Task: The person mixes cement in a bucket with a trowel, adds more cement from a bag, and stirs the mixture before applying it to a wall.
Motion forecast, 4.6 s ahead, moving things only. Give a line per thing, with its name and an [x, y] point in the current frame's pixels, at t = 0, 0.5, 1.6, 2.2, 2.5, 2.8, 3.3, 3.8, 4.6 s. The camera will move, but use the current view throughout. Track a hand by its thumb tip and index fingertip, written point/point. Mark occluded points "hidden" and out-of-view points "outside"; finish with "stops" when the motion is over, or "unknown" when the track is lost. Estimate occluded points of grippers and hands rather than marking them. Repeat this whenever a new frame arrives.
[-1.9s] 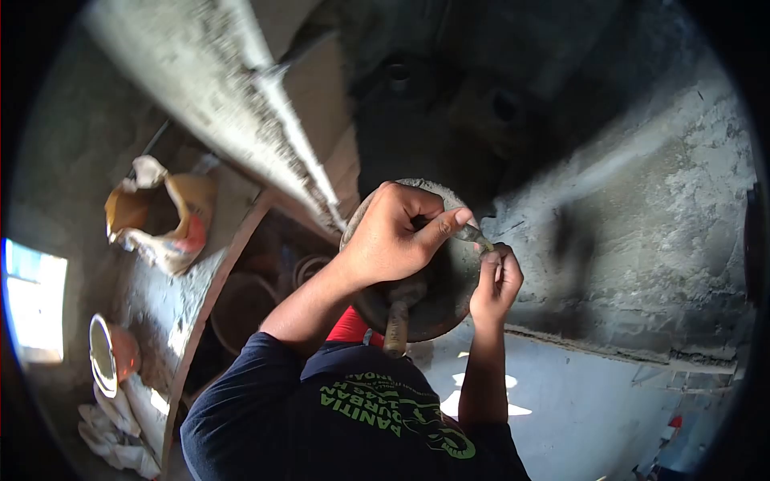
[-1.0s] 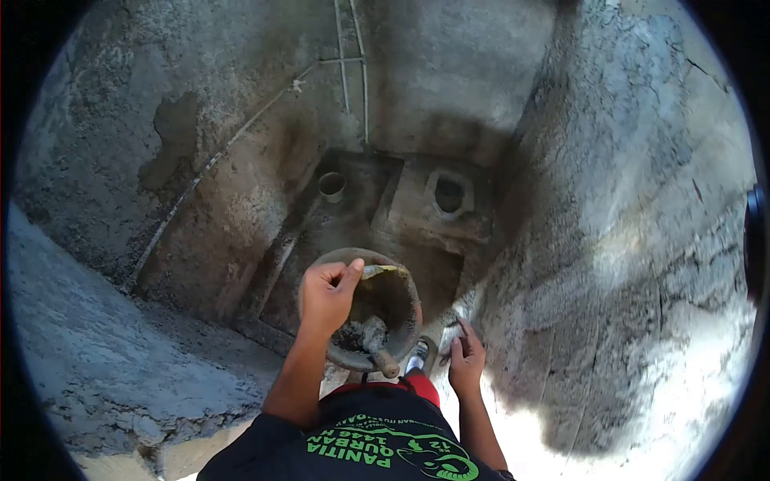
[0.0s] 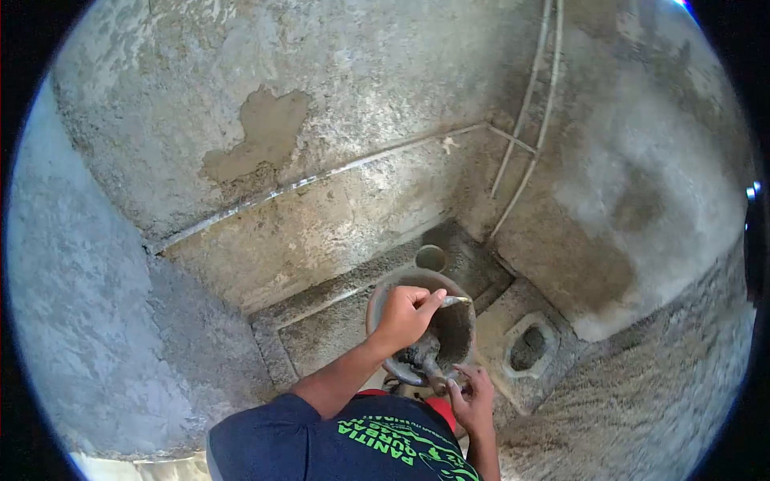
cement bucket with yellow handle: [423, 328] [377, 223] [258, 224] [242, 251] [243, 253] [251, 243] [268, 238] [272, 222] [299, 209]
metal trowel with wooden handle: [431, 364] [431, 364] [431, 364] [284, 298] [293, 288] [310, 283] [304, 314] [329, 266] [393, 201]
left hand: [443, 291]/[419, 314] [384, 194]/[374, 219] [234, 245]/[241, 258] [235, 249]/[235, 266] [223, 253]/[223, 270] [243, 237]/[238, 254] [260, 226]/[252, 244] [251, 220]/[251, 236] [266, 205]/[272, 220]
right hand: [449, 384]/[459, 367] [412, 273]/[412, 259] [260, 202]/[270, 204] [280, 274]/[285, 266] [288, 263]/[290, 260] [299, 255]/[303, 251] [304, 279]/[311, 276] [353, 238]/[348, 224] [389, 166]/[383, 151]

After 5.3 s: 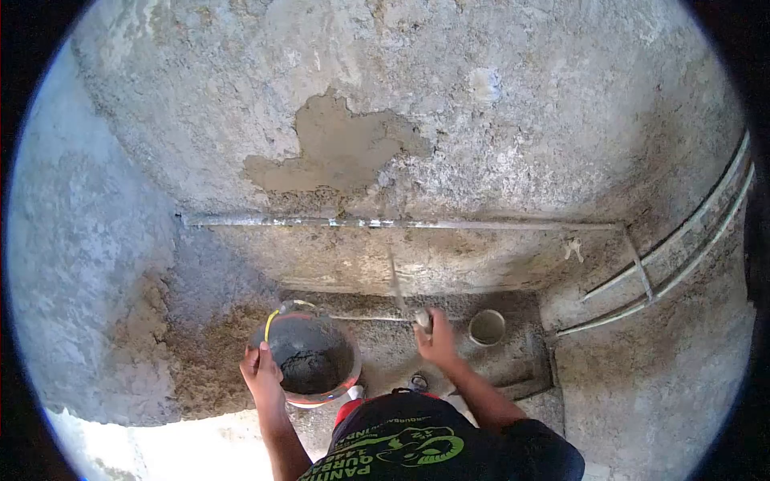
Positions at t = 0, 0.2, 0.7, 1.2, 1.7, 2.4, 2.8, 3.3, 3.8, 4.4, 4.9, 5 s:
cement bucket with yellow handle: [306, 357] [296, 353] [298, 351] [299, 357] [287, 344] [274, 321] [270, 315] [303, 301] [346, 308] [362, 306] [348, 291] [344, 289]
metal trowel with wooden handle: [402, 301] [398, 267] [424, 156] [449, 190] [449, 231] [380, 220] [368, 330] [330, 308] [368, 331] [380, 340] [388, 308] [386, 314]
left hand: [263, 342]/[267, 366] [256, 341]/[260, 364] [252, 343]/[256, 362] [253, 351]/[256, 370] [251, 334]/[251, 351] [241, 308]/[238, 325] [250, 300]/[251, 315] [285, 277]/[276, 296] [330, 270]/[317, 289] [356, 268]/[341, 287] [337, 270]/[323, 291] [333, 268]/[319, 289]
right hand: [419, 324]/[426, 314] [426, 299]/[435, 283] [442, 201]/[450, 178] [447, 236]/[462, 220] [437, 271]/[448, 263] [384, 260]/[398, 249] [376, 364]/[385, 349] [348, 316]/[351, 314] [398, 333]/[399, 330] [421, 341]/[411, 335] [429, 333]/[421, 314] [428, 334]/[422, 315]

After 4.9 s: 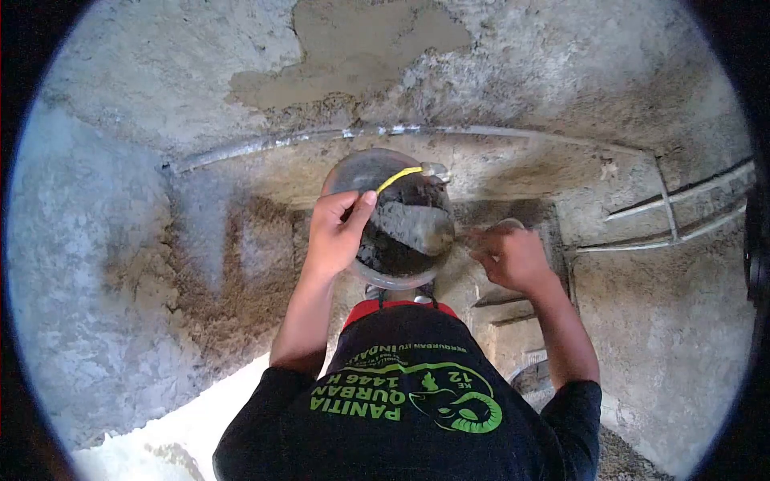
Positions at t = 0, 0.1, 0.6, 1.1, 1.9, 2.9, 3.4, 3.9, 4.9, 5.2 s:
cement bucket with yellow handle: [389, 220] [382, 218] [357, 241] [339, 248] [363, 269] [319, 283] [311, 283] [306, 271] [290, 280] [297, 281]
metal trowel with wooden handle: [431, 232] [428, 240] [417, 246] [420, 259] [526, 298] [483, 88] [440, 62] [440, 66] [446, 43] [435, 111]
left hand: [372, 196]/[355, 223] [367, 194]/[351, 222] [341, 197]/[323, 223] [325, 221]/[311, 245] [313, 248]/[311, 280] [267, 283]/[275, 303] [267, 274]/[269, 298] [264, 268]/[265, 291] [256, 279]/[259, 295] [256, 275]/[257, 294]
right hand: [481, 262]/[471, 239] [479, 262]/[472, 240] [460, 285]/[459, 262] [457, 296]/[465, 279] [504, 229]/[534, 211] [463, 134]/[472, 128] [438, 107]/[454, 100] [465, 112]/[477, 95] [431, 92]/[449, 87] [451, 158]/[465, 148]

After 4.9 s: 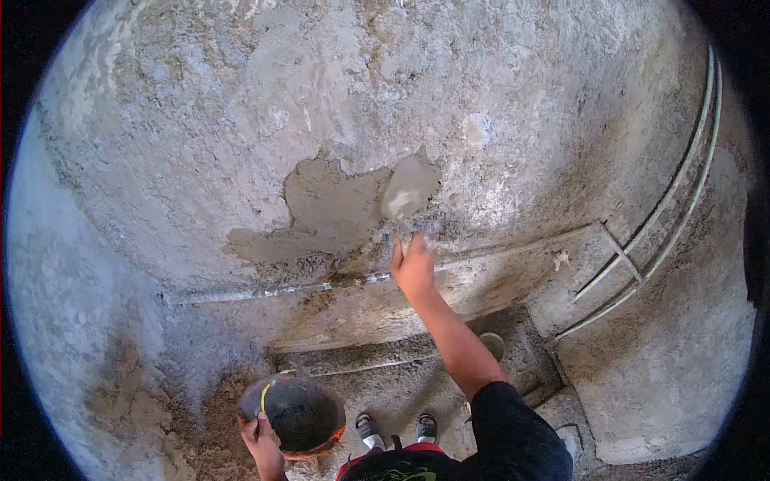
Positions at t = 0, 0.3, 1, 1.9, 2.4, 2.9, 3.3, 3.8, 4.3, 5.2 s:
cement bucket with yellow handle: [292, 415] [299, 415] [332, 420] [369, 423] [329, 429] [330, 423] [347, 426] [326, 416] [311, 393] [315, 392]
metal trowel with wooden handle: [404, 200] [401, 260] [462, 344] [407, 199] [414, 215] [442, 235] [431, 234] [455, 349] [368, 394] [347, 404]
left hand: [260, 413]/[264, 427] [259, 410]/[262, 426] [291, 413]/[293, 434] [314, 420]/[322, 443] [293, 426]/[299, 445] [287, 426]/[294, 442] [302, 423]/[309, 439] [289, 411]/[294, 430] [295, 384]/[296, 396] [294, 373]/[288, 391]
right hand: [396, 245]/[410, 239] [420, 298]/[430, 287] [450, 376]/[458, 364] [408, 243]/[419, 232] [430, 256]/[437, 243] [441, 270]/[448, 262] [431, 270]/[438, 259] [453, 376]/[459, 368] [413, 412]/[413, 396] [391, 417]/[386, 399]

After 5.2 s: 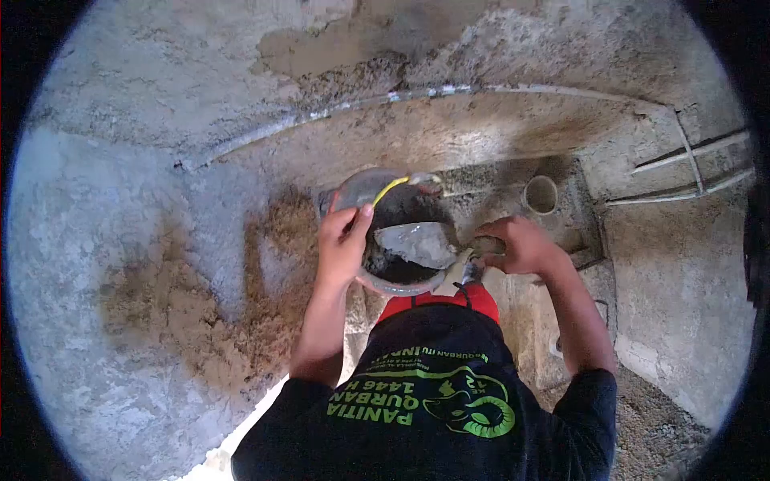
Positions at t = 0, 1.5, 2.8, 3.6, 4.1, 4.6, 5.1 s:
cement bucket with yellow handle: [395, 232] [398, 275] [397, 275] [339, 278] [311, 289] [309, 294] [311, 268]
metal trowel with wooden handle: [431, 245] [527, 96] [490, 218] [467, 237] [457, 240] [441, 237] [437, 194]
left hand: [365, 209]/[359, 235] [353, 280]/[363, 301] [352, 276]/[365, 296] [294, 273]/[302, 296] [275, 287]/[285, 304] [274, 298]/[282, 310] [272, 271]/[284, 282]
right hand: [486, 262]/[478, 239] [543, 152]/[550, 140] [504, 250]/[512, 235] [477, 270]/[485, 262] [475, 268]/[486, 263] [460, 259]/[473, 255] [453, 212]/[463, 209]

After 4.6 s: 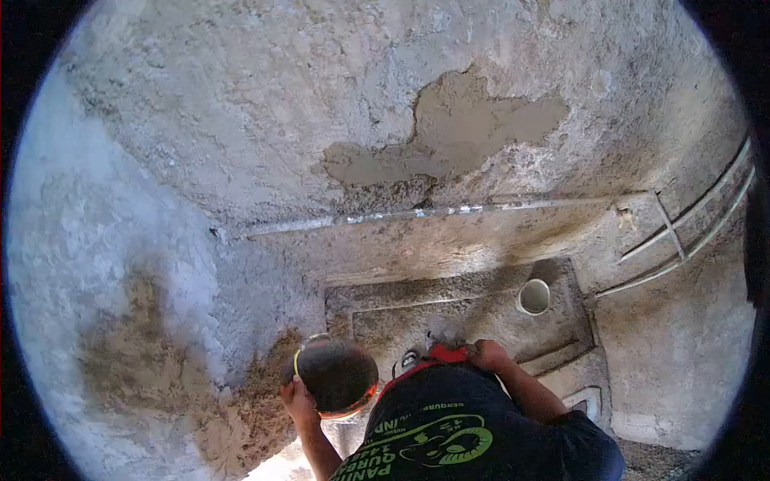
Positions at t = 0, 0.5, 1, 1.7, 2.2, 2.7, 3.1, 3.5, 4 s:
cement bucket with yellow handle: [330, 378] [336, 355] [363, 304] [377, 307] [337, 363] [347, 368] [395, 363] [444, 352] [457, 350]
metal trowel with wooden handle: [449, 337] [449, 299] [470, 284] [469, 304] [437, 345] [447, 323] [465, 336] [451, 337] [460, 339]
left hand: [295, 377]/[302, 388] [300, 352]/[309, 364] [322, 306]/[328, 319] [344, 298]/[343, 313] [317, 340]/[318, 356] [315, 353]/[319, 370] [364, 342]/[359, 358] [424, 330]/[409, 345] [461, 322]/[446, 337]
right hand: [465, 355]/[476, 352] [463, 315]/[470, 312] [487, 299]/[490, 296] [480, 325]/[486, 321] [448, 373]/[456, 362] [457, 357]/[465, 348] [491, 364]/[493, 350] [481, 359]/[483, 344] [478, 352]/[477, 345]

